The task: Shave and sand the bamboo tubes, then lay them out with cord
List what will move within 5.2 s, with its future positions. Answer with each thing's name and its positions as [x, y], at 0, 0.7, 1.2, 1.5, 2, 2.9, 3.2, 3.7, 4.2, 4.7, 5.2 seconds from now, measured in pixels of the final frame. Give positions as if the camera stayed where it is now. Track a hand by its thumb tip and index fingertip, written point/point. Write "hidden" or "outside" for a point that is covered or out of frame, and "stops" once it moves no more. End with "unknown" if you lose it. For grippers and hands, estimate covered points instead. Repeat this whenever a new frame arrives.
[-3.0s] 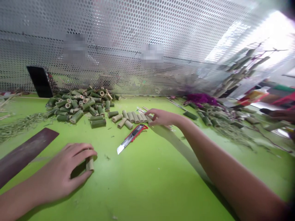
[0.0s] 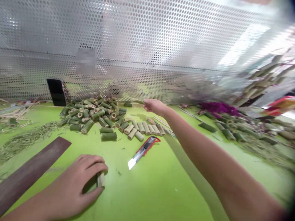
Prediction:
partly shaved short bamboo tube: [101, 179] [99, 175] [98, 174] [99, 175] [100, 175] [100, 176] [100, 176] [99, 181] [98, 184] [99, 182] [97, 177]
thin short bamboo stick: [139, 102] [235, 147] [224, 143] [204, 128] [200, 134] [175, 131] [163, 116] [143, 105] [134, 109] [132, 111] [132, 111]
left hand: [101, 183]/[107, 173] [99, 182]/[103, 166] [99, 181]/[103, 165] [101, 183]/[104, 167] [100, 182]/[105, 167] [101, 183]/[106, 169] [101, 183]/[106, 170] [99, 185]/[106, 173] [95, 187]/[104, 173] [98, 185]/[104, 171] [97, 186]/[103, 169]
right hand: [139, 105]/[139, 105] [243, 143]/[242, 142] [230, 142]/[227, 142] [209, 129]/[206, 128] [194, 126]/[190, 125] [168, 120]/[166, 126] [155, 110]/[153, 114] [139, 102]/[143, 108] [131, 107]/[135, 110] [128, 110]/[135, 112] [155, 140]/[152, 140]

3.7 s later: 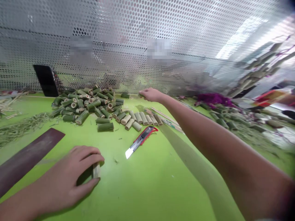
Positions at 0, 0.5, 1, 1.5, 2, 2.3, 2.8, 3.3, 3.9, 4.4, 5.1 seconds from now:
partly shaved short bamboo tube: [96, 171] [95, 174] [96, 171] [94, 167] [94, 162] [95, 159] [99, 164] [102, 164] [103, 162] [105, 165] [107, 172]
red utility knife: [141, 140] [141, 140] [141, 140] [141, 140] [130, 148] [132, 147] [137, 149] [130, 158] [107, 157] [108, 156] [110, 165]
thin short bamboo stick: [141, 95] [132, 100] [130, 103] stops
left hand: [96, 175]/[103, 163] [92, 177]/[101, 163] [95, 175]/[101, 161] [94, 175]/[100, 159] [103, 175]/[101, 148] [100, 174]/[98, 144] [102, 175]/[105, 153] [107, 178]/[108, 150] [106, 174]/[108, 138] [112, 178]/[111, 143] [114, 190]/[111, 156]
right hand: [137, 92]/[141, 99] [128, 98]/[132, 101] [125, 100]/[133, 103] [153, 129]/[150, 130] [128, 145]/[126, 144] [135, 143]/[130, 143] [141, 147]/[139, 150] [128, 155]/[129, 156] [106, 156]/[114, 156] [108, 156]/[113, 153] [111, 162]/[119, 162]

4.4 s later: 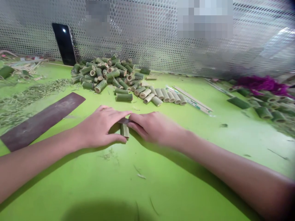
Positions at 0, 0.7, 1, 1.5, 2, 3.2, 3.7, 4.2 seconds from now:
red utility knife: [129, 122] [131, 129] [129, 127] [136, 132] [136, 135] [159, 128] stops
left hand: [132, 140]/[131, 113] [136, 148]/[129, 124] [135, 149]/[127, 124] [135, 148]/[128, 123] [133, 149]/[128, 124] [127, 141]/[129, 124] [127, 141]/[129, 124] [125, 138]/[126, 123]
right hand: [127, 124]/[130, 124] [130, 129]/[136, 131] [127, 129]/[134, 132] [131, 132]/[138, 137] [132, 135]/[139, 142] unknown

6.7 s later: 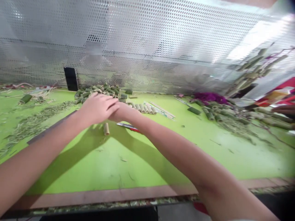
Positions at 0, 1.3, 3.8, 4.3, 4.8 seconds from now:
left hand: [122, 110]/[123, 104] [116, 137]/[113, 128] unknown
right hand: [104, 113]/[106, 110] [124, 125]/[129, 127] unknown

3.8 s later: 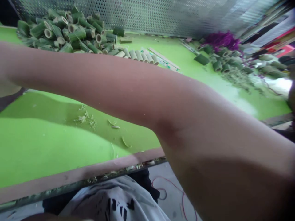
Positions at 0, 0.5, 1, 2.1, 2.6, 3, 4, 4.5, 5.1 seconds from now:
partly shaved short bamboo tube: hidden [91, 93] [91, 93] [98, 95] [97, 96] [97, 97] [99, 98] [96, 96] [99, 97]
red utility knife: hidden hidden [132, 85] [102, 84] [101, 86] [104, 90] [106, 94] [110, 89] [103, 85]

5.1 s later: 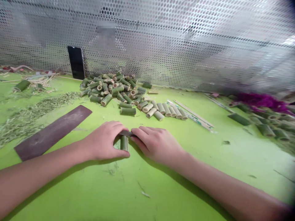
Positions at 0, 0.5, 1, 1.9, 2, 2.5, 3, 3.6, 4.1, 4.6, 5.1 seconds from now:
partly shaved short bamboo tube: [124, 143] [123, 142] [119, 121] [120, 141] [123, 142] [126, 142] [126, 143] [125, 144] stops
red utility knife: [131, 134] [136, 132] [145, 124] [139, 133] [137, 135] [132, 134] [134, 136] stops
left hand: [131, 154]/[128, 135] [130, 155]/[127, 135] [112, 116]/[125, 115] [125, 152]/[126, 134] [128, 152]/[130, 134] [131, 151]/[130, 135] [132, 152]/[129, 138] [133, 153]/[129, 137] [132, 153]/[127, 140] [134, 156]/[126, 138] [130, 132]/[120, 136]
right hand: [132, 137]/[133, 137] [138, 134]/[137, 134] [146, 126]/[143, 126] [141, 134]/[140, 133] [140, 137]/[138, 135] [135, 137]/[135, 136] [134, 140]/[137, 142] [135, 142]/[136, 144] [133, 141]/[137, 144] [134, 142]/[138, 144] [134, 140]/[136, 141]

